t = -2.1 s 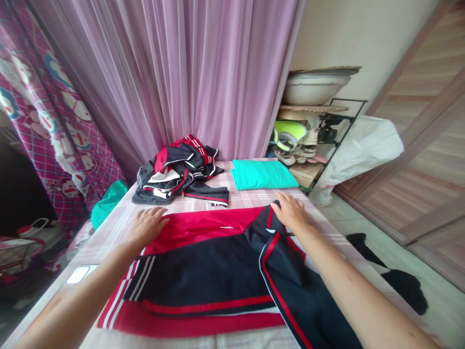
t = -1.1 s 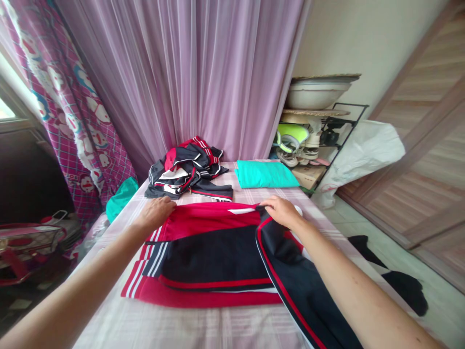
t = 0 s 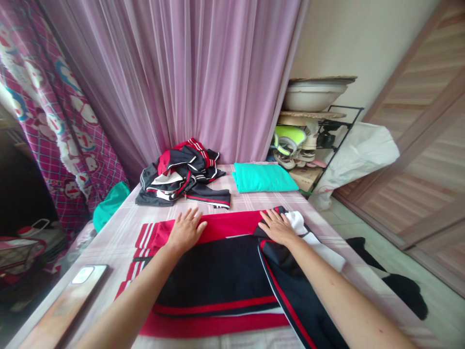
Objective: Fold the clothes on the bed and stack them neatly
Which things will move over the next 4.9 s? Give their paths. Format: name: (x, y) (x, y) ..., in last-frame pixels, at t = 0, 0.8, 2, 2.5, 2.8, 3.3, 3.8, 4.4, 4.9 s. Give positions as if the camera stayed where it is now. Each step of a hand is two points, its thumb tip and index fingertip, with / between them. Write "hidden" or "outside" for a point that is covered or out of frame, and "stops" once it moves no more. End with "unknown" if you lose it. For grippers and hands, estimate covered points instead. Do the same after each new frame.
left hand: (205, 224)/(204, 215) (177, 240)/(176, 226) (281, 305)/(279, 303) (195, 264)/(195, 254) unknown
right hand: (260, 223)/(261, 213) (274, 224)/(270, 224) (287, 247)/(287, 251) (278, 221)/(268, 218) (272, 227)/(261, 225) (280, 213)/(276, 214) (267, 213)/(267, 212) (273, 206)/(271, 203) (279, 203)/(279, 204)

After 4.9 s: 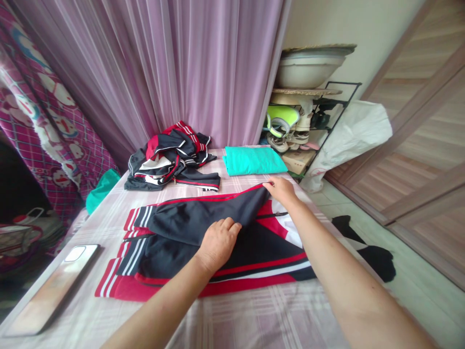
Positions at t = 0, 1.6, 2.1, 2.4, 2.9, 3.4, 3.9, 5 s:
left hand: (238, 234)/(242, 232) (177, 210)/(174, 207) (177, 209)/(173, 210) (173, 208)/(169, 210) (160, 203)/(158, 206) (185, 219)/(183, 207) (187, 220)/(184, 207) (177, 221)/(175, 209)

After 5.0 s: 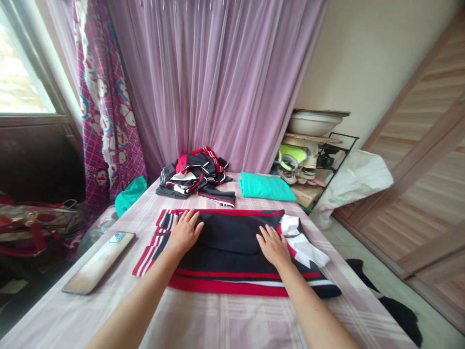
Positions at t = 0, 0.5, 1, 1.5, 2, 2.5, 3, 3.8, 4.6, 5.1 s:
left hand: (201, 224)/(199, 214) (171, 247)/(174, 236) (167, 251)/(169, 239) (163, 249)/(164, 239) (162, 249)/(164, 240) (163, 249)/(164, 240) (163, 250)/(164, 241) (191, 220)/(189, 210) stops
right hand: (259, 236)/(259, 227) (256, 249)/(255, 239) (262, 256)/(258, 247) (263, 257)/(259, 247) (263, 258)/(257, 250) (263, 255)/(259, 243) (237, 239)/(238, 228) (238, 224)/(240, 214) (268, 213)/(273, 211) (225, 230)/(225, 220)

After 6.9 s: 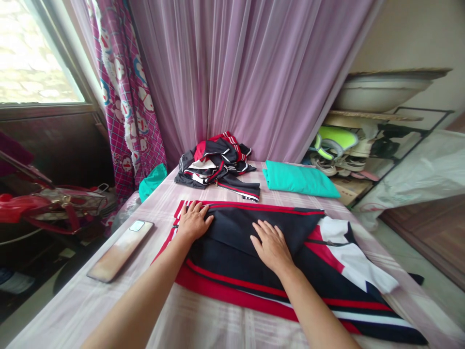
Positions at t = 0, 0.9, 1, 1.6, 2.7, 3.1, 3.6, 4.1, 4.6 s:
red and navy track jacket with white collar: (258, 255) (261, 256) (262, 257) (265, 256) (264, 255) (289, 255) stops
left hand: (213, 215)/(210, 205) (185, 212)/(179, 206) (184, 215)/(174, 211) (173, 234)/(167, 244) (208, 244)/(208, 235) (280, 270)/(276, 265) (306, 281)/(298, 275) (267, 256)/(257, 230) (259, 255)/(251, 230)
right hand: (254, 235)/(252, 224) (255, 236)/(252, 224) (255, 236)/(252, 224) (222, 212)/(217, 209) (221, 197)/(216, 191) (265, 209)/(257, 203) (267, 203)/(265, 198) (267, 205)/(266, 197) (248, 211)/(253, 213)

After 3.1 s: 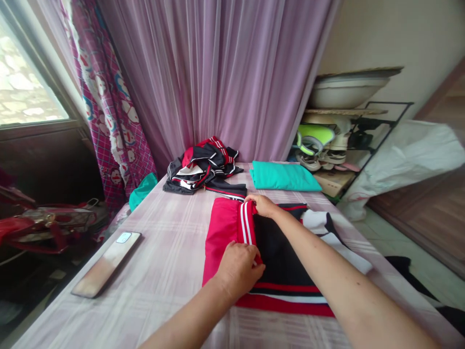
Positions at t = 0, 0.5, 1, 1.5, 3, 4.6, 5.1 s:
red and navy track jacket with white collar: (272, 252) (276, 251) (277, 252) (274, 252) (280, 254) (239, 239) (238, 240)
left hand: (263, 267)/(259, 263) (286, 275)/(280, 270) (252, 255)/(243, 230) (244, 255)/(238, 231) (247, 256)/(250, 246) (191, 226)/(183, 230) (193, 215)/(188, 217)
right hand: (250, 209)/(243, 204) (251, 203)/(250, 199) (252, 205)/(252, 198) (234, 213)/(240, 214) (226, 216)/(225, 205) (219, 312)/(204, 270) (220, 302)/(212, 270)

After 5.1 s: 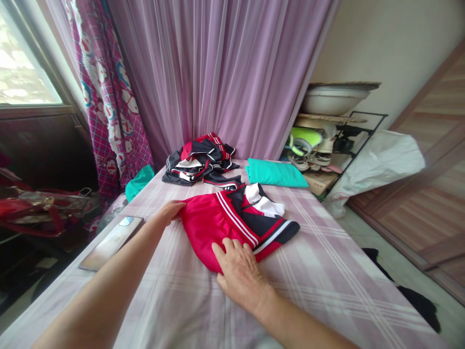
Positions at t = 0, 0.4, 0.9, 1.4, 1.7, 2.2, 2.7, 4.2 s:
red and navy track jacket with white collar: (234, 225) (229, 233) (229, 238) (232, 233) (226, 210) (222, 218) (229, 227) (230, 225)
left hand: (193, 203)/(187, 206) (188, 215)/(183, 214) (194, 211)/(188, 214) (194, 211)/(191, 211) (188, 209)/(186, 210) (182, 218)/(178, 223) (193, 244)/(183, 249) (204, 224)/(202, 209)
right hand: (218, 273)/(212, 248) (242, 210)/(244, 210) (258, 203)/(267, 201) (263, 188)/(265, 185) (251, 165)/(254, 160) (259, 217)/(264, 214) (262, 230)/(258, 220) (258, 224)/(255, 211)

